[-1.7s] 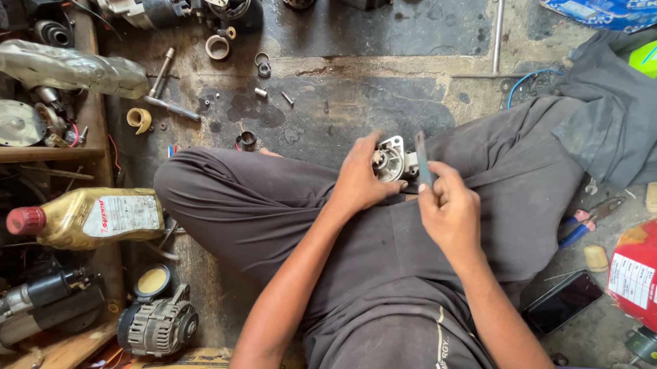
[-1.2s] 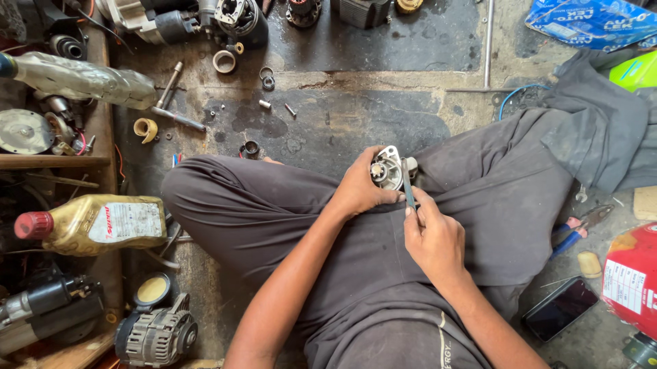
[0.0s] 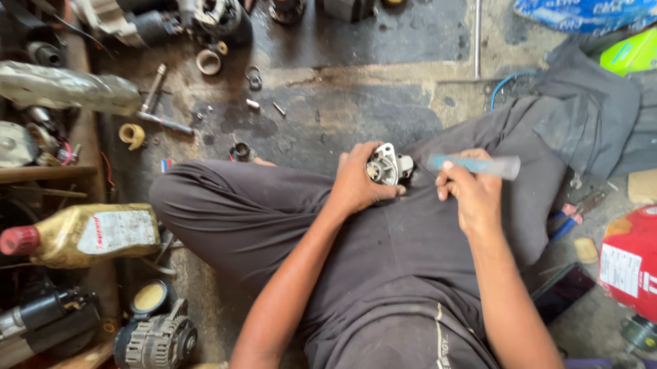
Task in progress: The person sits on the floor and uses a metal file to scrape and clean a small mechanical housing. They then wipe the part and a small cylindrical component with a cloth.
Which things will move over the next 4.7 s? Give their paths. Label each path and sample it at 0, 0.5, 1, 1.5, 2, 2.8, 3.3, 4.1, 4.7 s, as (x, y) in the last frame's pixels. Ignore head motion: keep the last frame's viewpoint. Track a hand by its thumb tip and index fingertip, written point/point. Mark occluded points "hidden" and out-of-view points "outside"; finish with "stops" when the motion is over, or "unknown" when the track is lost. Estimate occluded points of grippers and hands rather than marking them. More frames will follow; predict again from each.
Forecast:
flat blue metal file blade: (473, 165) (439, 178) (437, 193) (433, 200) (432, 191) (437, 200) (442, 193) (440, 200) (442, 193)
left hand: (399, 193)/(381, 145) (392, 194)/(394, 147) (392, 194)/(393, 147) (394, 194)/(393, 147) (395, 192)/(395, 147) (402, 193)/(391, 138) (398, 196)/(393, 142) (403, 194)/(390, 144) (408, 193)/(383, 142)
right hand: (447, 163)/(457, 158) (415, 168)/(417, 165) (414, 174)/(415, 173) (413, 178)/(420, 182) (415, 177)/(421, 175) (407, 175)/(410, 175) (411, 172)/(413, 173) (413, 177)/(416, 177) (416, 171)/(417, 172)

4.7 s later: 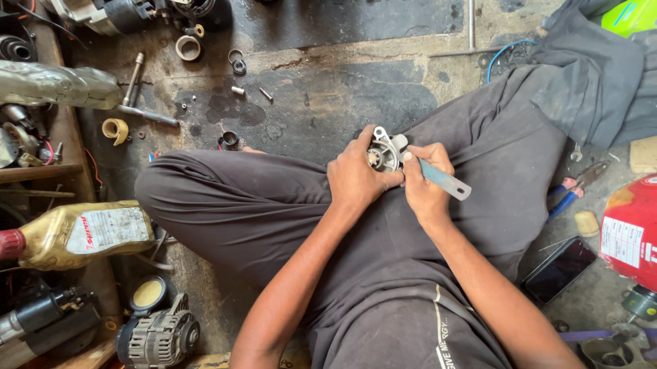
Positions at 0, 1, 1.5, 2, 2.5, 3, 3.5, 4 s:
flat blue metal file blade: (437, 177) (447, 177) (445, 164) (476, 167) (429, 153) (432, 175) (443, 167) (428, 178)
left hand: (402, 179)/(374, 128) (405, 185)/(380, 127) (397, 187)/(391, 132) (370, 195)/(389, 143) (393, 174)/(371, 129) (381, 135)/(384, 114) (385, 126)/(387, 126) (386, 126)/(378, 134)
right hand: (410, 156)/(411, 157) (411, 153)/(413, 153) (411, 153)/(413, 152) (440, 151)/(441, 149) (407, 145)/(409, 133) (413, 158)/(422, 153) (418, 148)/(426, 148) (407, 154)/(419, 155)

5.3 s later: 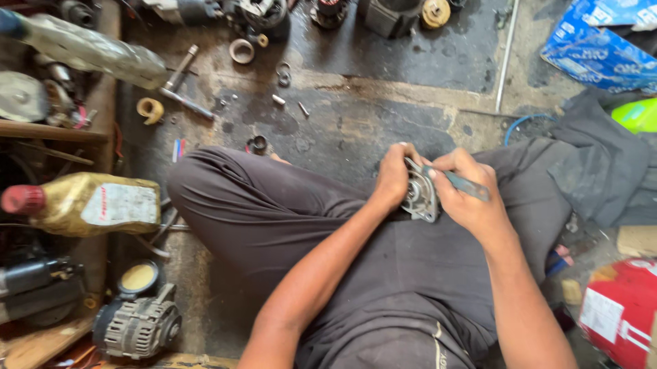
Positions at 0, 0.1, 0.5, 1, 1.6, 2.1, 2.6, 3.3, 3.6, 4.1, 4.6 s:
silver metal starter housing: (420, 192) (419, 190) (424, 193) (429, 196) (455, 193) (450, 193) (471, 193) (477, 194) (468, 195) (462, 196) (445, 187)
flat blue metal file blade: (456, 182) (463, 186) (463, 182) (464, 181) (514, 178) (521, 188) (536, 201) (525, 189) (520, 198) (549, 194) (518, 217)
left hand: (401, 147)/(417, 168) (400, 144)/(418, 165) (406, 145)/(421, 169) (412, 149)/(426, 168) (473, 199)/(466, 170) (463, 190)/(466, 173) (490, 199)/(480, 177) (495, 207)/(482, 176) (486, 204)/(476, 175) (475, 199)/(476, 176) (448, 177)/(459, 164)
right hand: (438, 172)/(445, 168) (437, 176)/(440, 173) (441, 173)/(446, 170) (443, 173)/(448, 168) (486, 175)/(493, 172) (493, 183)/(500, 179) (497, 188)/(509, 187) (508, 191)/(508, 183) (493, 181)/(500, 179) (504, 186)/(510, 182) (482, 192)/(490, 195)

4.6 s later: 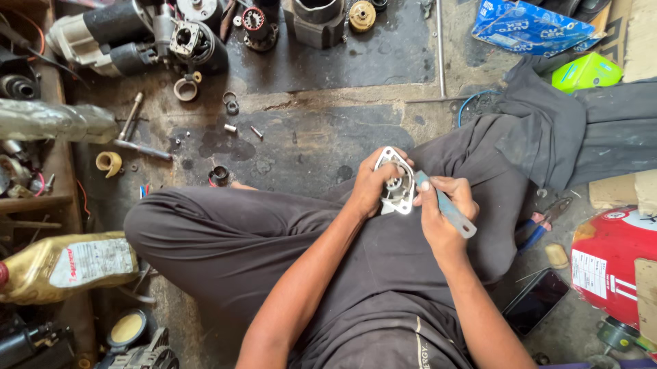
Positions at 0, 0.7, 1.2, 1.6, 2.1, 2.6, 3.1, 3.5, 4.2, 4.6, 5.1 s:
silver metal starter housing: (395, 182) (394, 180) (354, 143) (316, 148) (338, 182) (379, 190) (418, 195) (376, 198) (378, 201) (390, 194) (350, 231)
flat blue metal file blade: (445, 204) (443, 186) (472, 191) (464, 190) (408, 182) (332, 179) stops
large grey cloth: (563, 128) (563, 128) (563, 128) (563, 128) (563, 128) (560, 135) (489, 153) (520, 165) (476, 203) (482, 200) (529, 179)
left hand: (396, 172)/(404, 157) (394, 173)/(404, 160) (367, 151)/(353, 134) (345, 131)/(337, 126) (325, 144)/(339, 148) (361, 150)/(380, 161) (409, 154)/(425, 162) (354, 160)/(373, 168) (346, 157)/(385, 163) (347, 158)/(390, 162) (315, 189)/(351, 198)
right hand: (425, 181)/(433, 182) (427, 176)/(435, 180) (446, 168)/(454, 168) (438, 167)/(444, 167) (421, 189)/(416, 157) (537, 188)/(552, 176) (470, 173)/(500, 149) (459, 120)/(476, 108) (394, 222)/(395, 189) (408, 216)/(410, 189) (442, 149)/(446, 144)

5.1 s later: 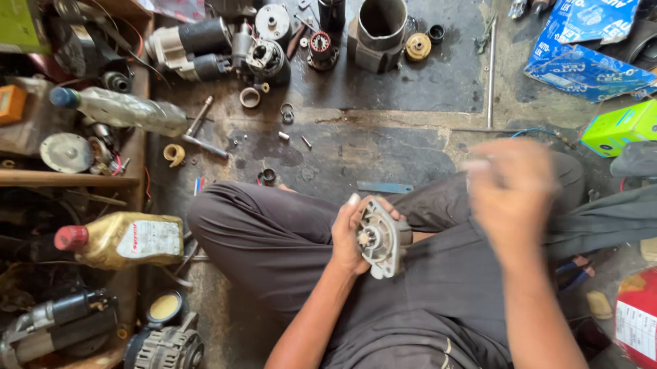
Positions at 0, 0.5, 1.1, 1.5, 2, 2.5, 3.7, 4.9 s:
silver metal starter housing: (381, 238) (380, 222) (380, 209) (371, 206) (379, 202) (377, 196) (385, 194) (383, 195)
flat blue metal file blade: (385, 188) (402, 190) (424, 194) (439, 196) (397, 199) (385, 189) (386, 199) (387, 184)
large grey cloth: (565, 210) (513, 202) stops
left hand: (354, 195)/(386, 207) (375, 192)/(385, 194) (372, 184)/(384, 180) (356, 193)/(366, 178) (370, 189)/(372, 176) (377, 165)/(376, 169) (375, 166)/(376, 173) (369, 167)/(384, 173)
right hand: (479, 173)/(483, 168) (388, 170)/(394, 164) (536, 280)/(459, 197) (445, 229)/(448, 183) (400, 222)/(404, 196) (384, 215)/(394, 183) (383, 219)/(398, 190) (393, 212)/(400, 184)

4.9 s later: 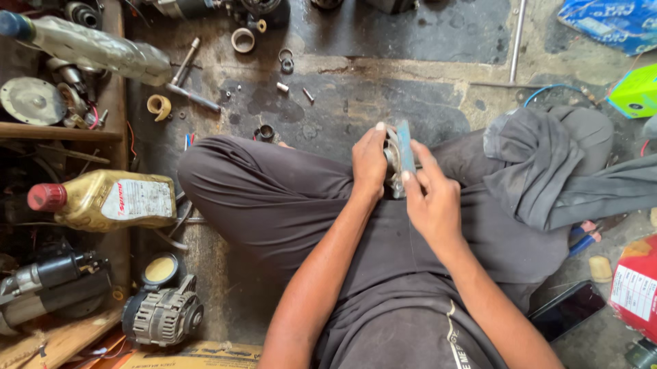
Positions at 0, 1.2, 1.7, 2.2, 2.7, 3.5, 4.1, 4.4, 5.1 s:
silver metal starter housing: (394, 161) (416, 176) (424, 182) (428, 182) (439, 186) (431, 186) (432, 179) (431, 178) (429, 172)
flat blue metal file blade: (406, 150) (429, 183) (439, 165) (445, 179) (461, 176) (456, 173) (450, 179) (445, 187) (443, 177)
left hand: (381, 129)/(397, 136) (389, 130)/(413, 121) (416, 142)/(431, 124) (412, 143)/(424, 118) (434, 164)/(438, 161) (420, 167)/(434, 161) (413, 159)/(427, 154) (411, 157)/(423, 153) (408, 156)/(420, 152)
right hand: (409, 181)/(418, 150) (432, 201)/(437, 167) (445, 197)/(449, 166) (451, 198)/(453, 166) (464, 198)/(468, 169) (451, 198)/(466, 170) (440, 202)/(464, 172) (437, 199)/(462, 170) (434, 198)/(458, 167)

